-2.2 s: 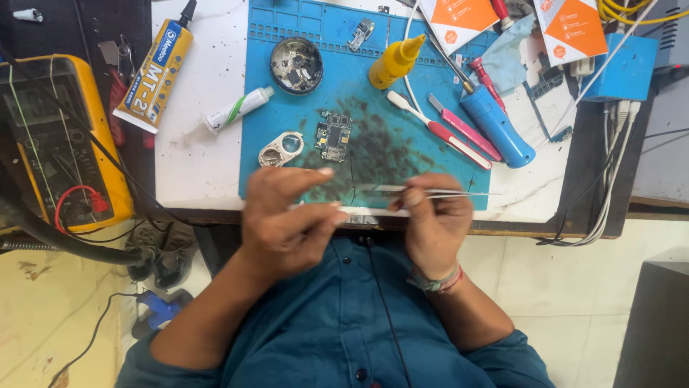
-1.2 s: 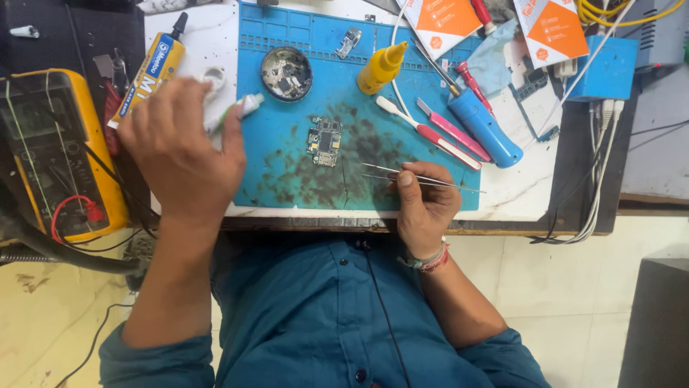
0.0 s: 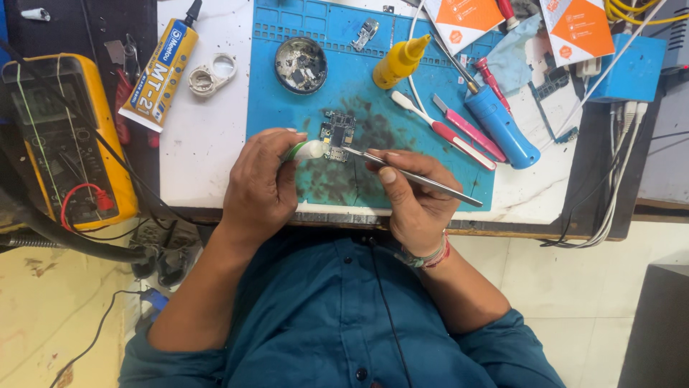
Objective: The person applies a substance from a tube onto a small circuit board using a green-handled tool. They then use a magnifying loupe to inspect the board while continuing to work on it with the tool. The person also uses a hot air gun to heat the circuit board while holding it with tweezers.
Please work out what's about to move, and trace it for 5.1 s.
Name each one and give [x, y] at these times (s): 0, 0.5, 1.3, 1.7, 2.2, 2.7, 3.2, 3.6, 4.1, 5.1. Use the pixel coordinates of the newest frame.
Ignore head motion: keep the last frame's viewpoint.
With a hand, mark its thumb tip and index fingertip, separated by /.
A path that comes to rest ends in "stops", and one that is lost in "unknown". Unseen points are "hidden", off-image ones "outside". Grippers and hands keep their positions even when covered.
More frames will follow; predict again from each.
white and green paste syringe tube: [304, 151] [308, 153] [307, 154] [308, 155] [307, 155] [299, 151] [232, 125] stops
metal tweezers: [415, 177] [405, 180] [403, 182] [403, 183] [401, 186] [413, 178] [401, 187] [396, 194] [393, 193] [396, 182]
left hand: [294, 156]/[298, 135] [296, 156]/[301, 140] [295, 155]/[298, 141] [295, 157]/[299, 141] [296, 154]/[298, 143] [285, 160]/[288, 136] [306, 164]/[298, 146] [336, 177]/[338, 156] [338, 175]/[338, 156] [340, 174]/[335, 148]
right hand: [387, 171]/[390, 156] [375, 174]/[377, 159] [372, 176]/[373, 165] [371, 177]/[372, 165] [368, 177]/[369, 165] [392, 177]/[396, 161] [381, 182]/[384, 166] [375, 186]/[374, 175] [375, 185]/[375, 174] [383, 181]/[391, 166]

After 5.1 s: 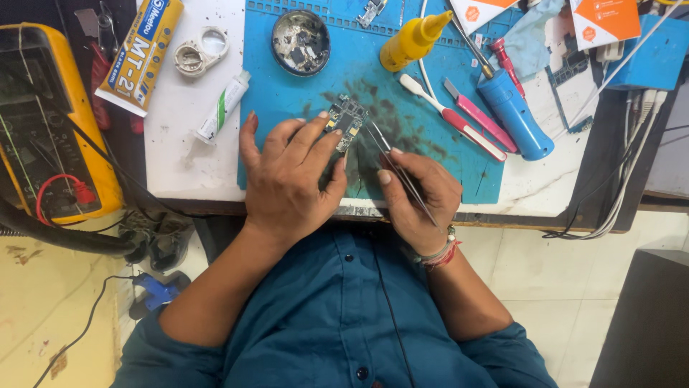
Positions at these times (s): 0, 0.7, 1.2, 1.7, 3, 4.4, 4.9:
metal tweezers: [401, 172] [393, 185] stops
left hand: [340, 162]/[336, 134] [340, 179]/[338, 160] stops
right hand: [386, 172]/[396, 155] [371, 173]/[377, 164] stops

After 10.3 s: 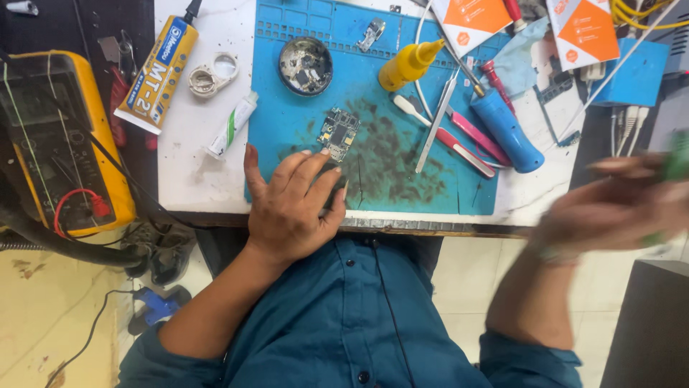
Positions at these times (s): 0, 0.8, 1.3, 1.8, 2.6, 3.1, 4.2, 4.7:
small circuit board: [338, 134] [346, 134] [346, 132] [350, 134] stops
green-handled soldering iron: [675, 164] [416, 203] [417, 203] [418, 201] [411, 204] stops
left hand: [341, 189]/[335, 174] [346, 187]/[340, 165] [343, 184]/[337, 161] [339, 170]/[341, 142] stops
right hand: [634, 181]/[651, 152] [390, 185]/[398, 183] [393, 183]/[401, 180] [397, 182]/[402, 176] [385, 188]/[392, 183] stops

